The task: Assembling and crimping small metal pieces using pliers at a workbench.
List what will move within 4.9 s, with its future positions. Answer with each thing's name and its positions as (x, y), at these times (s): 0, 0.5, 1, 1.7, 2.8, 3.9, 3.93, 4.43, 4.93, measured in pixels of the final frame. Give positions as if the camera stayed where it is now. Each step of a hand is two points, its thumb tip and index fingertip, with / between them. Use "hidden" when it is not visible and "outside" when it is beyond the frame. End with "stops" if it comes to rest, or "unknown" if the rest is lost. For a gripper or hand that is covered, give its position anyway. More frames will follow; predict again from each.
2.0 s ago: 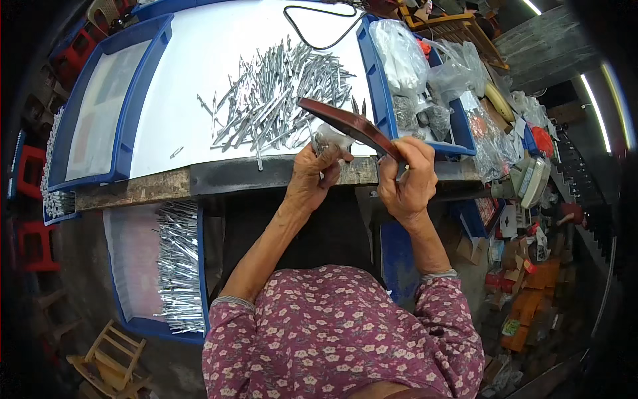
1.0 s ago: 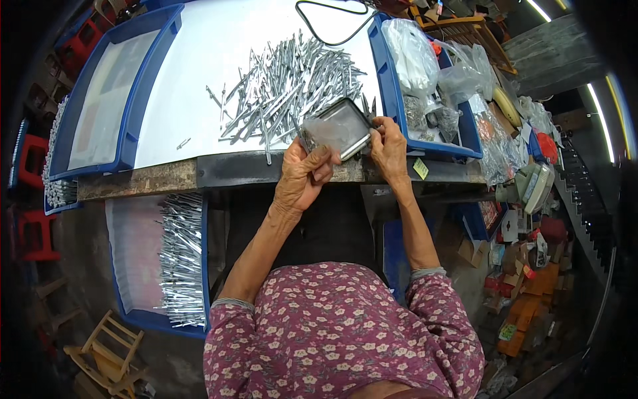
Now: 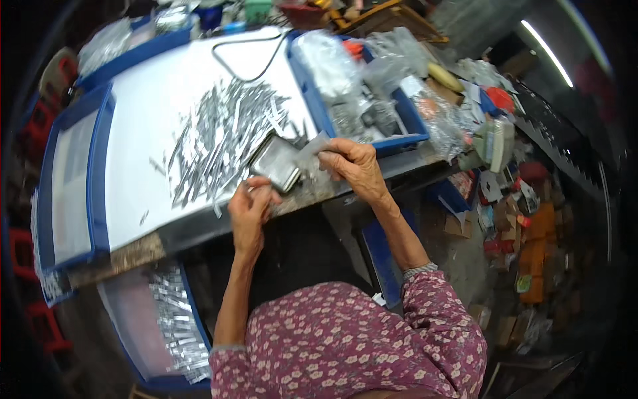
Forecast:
small clear plastic pouch: (312, 156) (412, 117) (411, 120) (381, 113) (414, 76) hidden hidden hidden hidden
thin silver metal strip: (245, 182) (241, 179) (239, 183) (245, 185) hidden hidden hidden (251, 197) (256, 196)
left hand: (267, 190)/(268, 185) (245, 188)/(244, 187) (244, 192)/(244, 191) (247, 195)/(247, 194) (245, 202)/(244, 203) (246, 212)/(243, 212) (247, 212)/(244, 211) (250, 206)/(247, 205) (255, 203)/(253, 201)
right hand: (323, 156)/(316, 152) (427, 114)/(419, 108) (416, 112)/(416, 116) (385, 121)/(386, 117) (419, 73)/(419, 72) (399, 72)/(399, 67) (399, 72)/(400, 66) (399, 69)/(394, 73) (372, 74)/(380, 69)

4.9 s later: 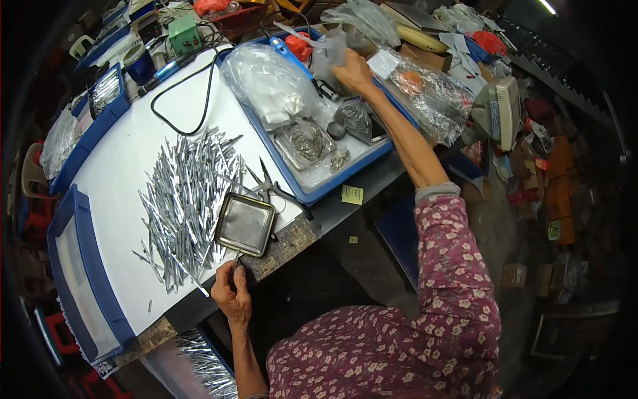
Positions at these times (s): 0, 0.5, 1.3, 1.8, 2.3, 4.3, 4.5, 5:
square metal tin tray: (245, 224) (245, 224) (245, 224) (245, 224) (245, 224) (359, 122) (356, 107) (344, 105)
thin silver metal strip: (237, 260) (234, 259) (235, 256) (239, 259) (217, 273) (209, 268) stops
left hand: (238, 269)/(237, 266) (236, 268)/(232, 266) (236, 266)/(233, 262) (239, 268)/(237, 263) (222, 285)/(223, 277) (208, 276)/(209, 273) stops
right hand: (331, 67)/(339, 56) (357, 79)/(362, 75) (370, 101)/(372, 88) (341, 149)/(346, 145) (350, 132)/(353, 132) (390, 121)/(386, 118) (388, 105)/(385, 104) (366, 97)/(365, 86)

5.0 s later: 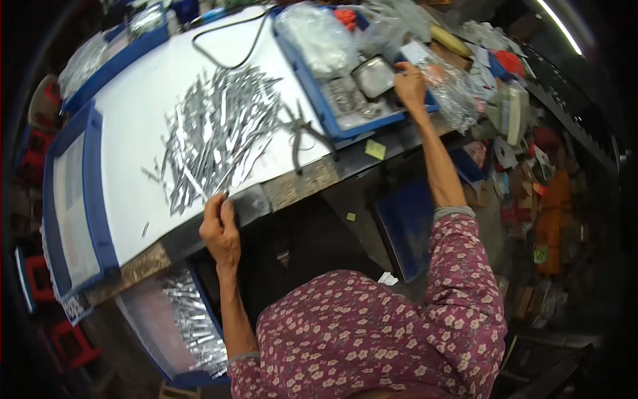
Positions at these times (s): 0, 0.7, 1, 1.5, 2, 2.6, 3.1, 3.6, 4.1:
black needle-nose pliers: (300, 125) (300, 125) (300, 125) (299, 125) (305, 144) (316, 171) (353, 207) (326, 223) (261, 228)
thin silver metal strip: (225, 194) (223, 192) (220, 193) (214, 194) (216, 193) (220, 190) (211, 205) (218, 212) (216, 226)
left hand: (224, 203)/(224, 198) (225, 198)/(224, 191) (222, 197)/(223, 188) (213, 201)/(215, 194) (216, 203)/(219, 197) (219, 205)/(222, 198) (212, 217)/(216, 209) (219, 224)/(225, 215) (204, 225)/(211, 216)
right hand: (397, 73)/(396, 65) (340, 114)/(335, 105) (276, 168)/(269, 160) (292, 161)/(304, 130) (305, 180)/(313, 149) (325, 206)/(331, 167) (367, 231)/(364, 199) (335, 248)/(329, 217) (285, 263)/(263, 237)

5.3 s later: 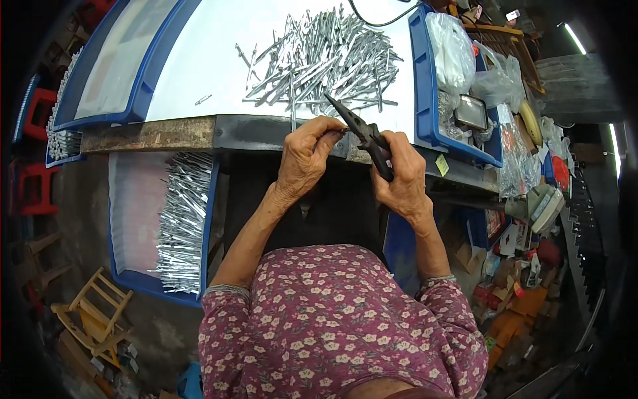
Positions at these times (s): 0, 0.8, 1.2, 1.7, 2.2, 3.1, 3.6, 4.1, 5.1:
black needle-nose pliers: (367, 137) (365, 135) (380, 147) (372, 160) (364, 167) (375, 186) (360, 207) (373, 190) (411, 177)
thin silver metal strip: (344, 131) (346, 133) (333, 127) (337, 148) (343, 150) (241, 83) (203, 64) (184, 74) (184, 74)
left hand: (335, 134)/(340, 130) (342, 132)/(346, 125) (332, 127)/(336, 123) (328, 127)/(335, 128) (340, 139)/(338, 140) (356, 149)/(351, 147) (194, 73)/(198, 64) (198, 97)/(194, 97) (368, 128)/(373, 125)
right hand: (379, 157)/(381, 136) (380, 153)/(384, 130) (379, 167)/(391, 146) (380, 174)/(390, 153) (361, 198)/(370, 177) (392, 223)/(366, 211) (363, 236)/(350, 225) (376, 219)/(360, 206) (398, 211)/(394, 188)

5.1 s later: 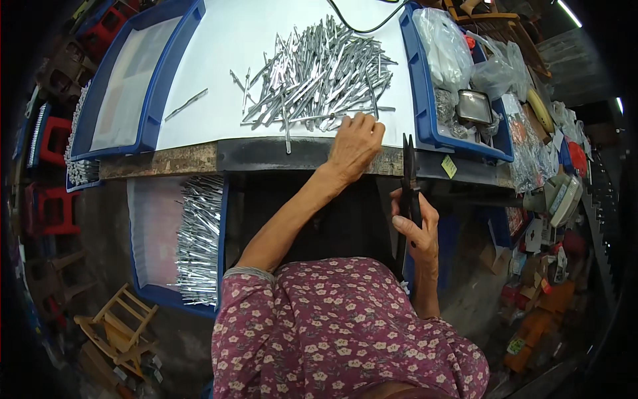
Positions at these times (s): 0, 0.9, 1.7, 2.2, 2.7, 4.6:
black needle-nose pliers: (410, 184) (379, 164) (351, 167) (333, 169) (337, 177) (336, 157)
thin silver metal strip: (361, 112) (344, 113) (299, 151) (294, 157) (305, 155) (258, 132)
thin silver metal strip: (246, 92) (246, 92) (246, 92) (246, 92) (246, 92) (284, 136)
left hand: (367, 138)/(371, 133) (330, 121)/(330, 114) (295, 139)/(300, 129) (279, 139)/(290, 136) (302, 141)/(299, 138) (275, 126)/(280, 116)
right hand: (397, 219)/(395, 196) (364, 197)/(373, 175) unknown

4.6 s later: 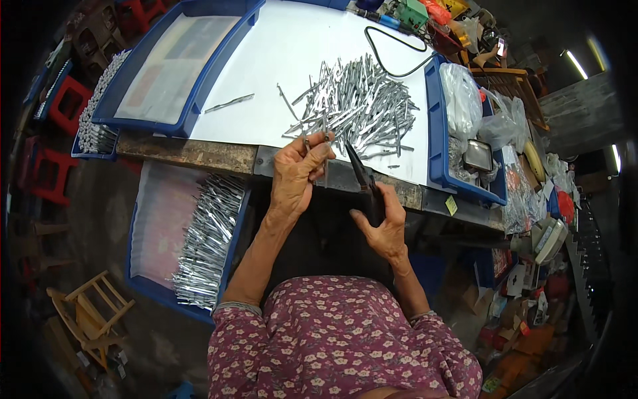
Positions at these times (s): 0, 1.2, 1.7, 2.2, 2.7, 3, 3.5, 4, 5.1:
black needle-nose pliers: (366, 183) (357, 189) (360, 199) (354, 206) (352, 210) (355, 201) (359, 180) (362, 187) (360, 208)
thin silver metal strip: (306, 146) (313, 164) hidden hidden hidden (273, 87) (315, 142) (323, 150) hidden
thin silver metal strip: (326, 155) (333, 176) hidden hidden hidden hidden hidden hidden hidden
thin silver metal strip: (287, 101) (287, 101) (287, 101) (282, 86) (288, 82) (283, 105) (329, 166) (339, 174) hidden
left hand: (324, 144)/(328, 136) (327, 159)/(329, 158) (335, 165)/(338, 161) (288, 97)/(289, 101) (280, 95)/(277, 87) (278, 99)/(274, 96) (324, 141)/(331, 140) (338, 151)/(337, 153) (301, 110)/(301, 103)
right hand: (355, 212)/(372, 185) (357, 205)/(371, 184) (357, 238)/(354, 221) (356, 235)/(344, 223) (352, 238)/(344, 226) (351, 233)/(349, 216) (352, 204)/(371, 180) (354, 207)/(371, 188) (360, 234)/(352, 223)

